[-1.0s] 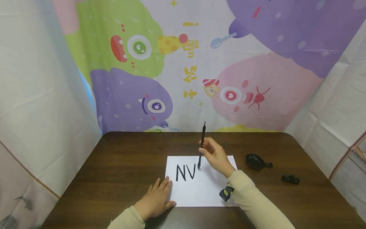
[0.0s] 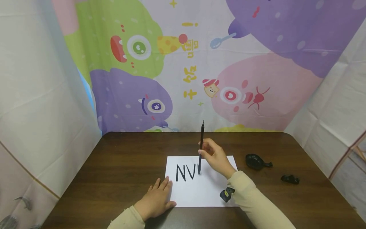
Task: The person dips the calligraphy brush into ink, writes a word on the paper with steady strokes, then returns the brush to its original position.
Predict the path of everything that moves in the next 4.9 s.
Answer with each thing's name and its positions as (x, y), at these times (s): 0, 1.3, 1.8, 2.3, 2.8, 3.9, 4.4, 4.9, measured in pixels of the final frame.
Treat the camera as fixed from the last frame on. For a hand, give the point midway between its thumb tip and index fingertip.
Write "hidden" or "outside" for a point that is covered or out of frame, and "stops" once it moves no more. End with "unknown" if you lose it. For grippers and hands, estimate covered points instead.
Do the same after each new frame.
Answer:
black calligraphy brush: (201, 148) (200, 151) (205, 147) (210, 142) (209, 143) (208, 146) stops
right hand: (196, 146) (195, 148) (200, 144) (204, 142) (204, 143) (202, 145) stops

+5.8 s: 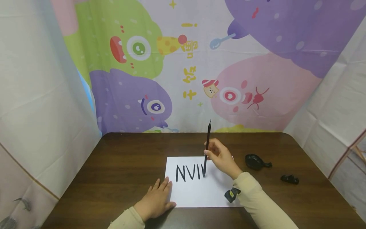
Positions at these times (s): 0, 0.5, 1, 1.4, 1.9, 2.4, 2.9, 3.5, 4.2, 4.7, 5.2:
black calligraphy brush: (207, 149) (207, 149) (209, 146) (211, 142) (211, 142) (211, 143) (210, 144) (210, 145) (209, 145) stops

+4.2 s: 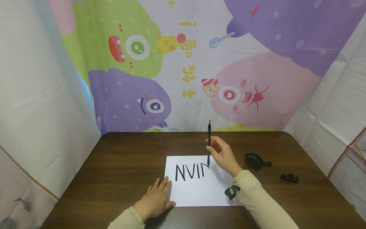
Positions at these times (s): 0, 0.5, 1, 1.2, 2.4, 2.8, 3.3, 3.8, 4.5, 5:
black calligraphy brush: (209, 144) (208, 145) (207, 147) (207, 147) (203, 148) (206, 146) (215, 141) (222, 139) (223, 141) (222, 143)
right hand: (204, 143) (203, 143) (202, 144) (202, 144) (198, 146) (201, 144) (209, 140) (215, 139) (216, 142) (215, 143)

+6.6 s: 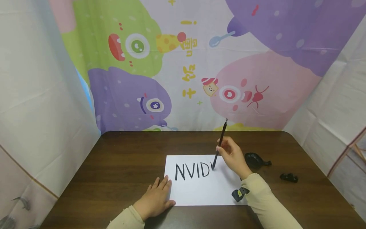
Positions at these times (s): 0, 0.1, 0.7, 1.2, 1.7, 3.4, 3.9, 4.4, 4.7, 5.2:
black calligraphy brush: (220, 145) (220, 145) (219, 146) (219, 147) (219, 147) (228, 140) (227, 143) stops
right hand: (214, 143) (214, 143) (213, 144) (212, 145) (212, 145) (221, 140) (220, 142) stops

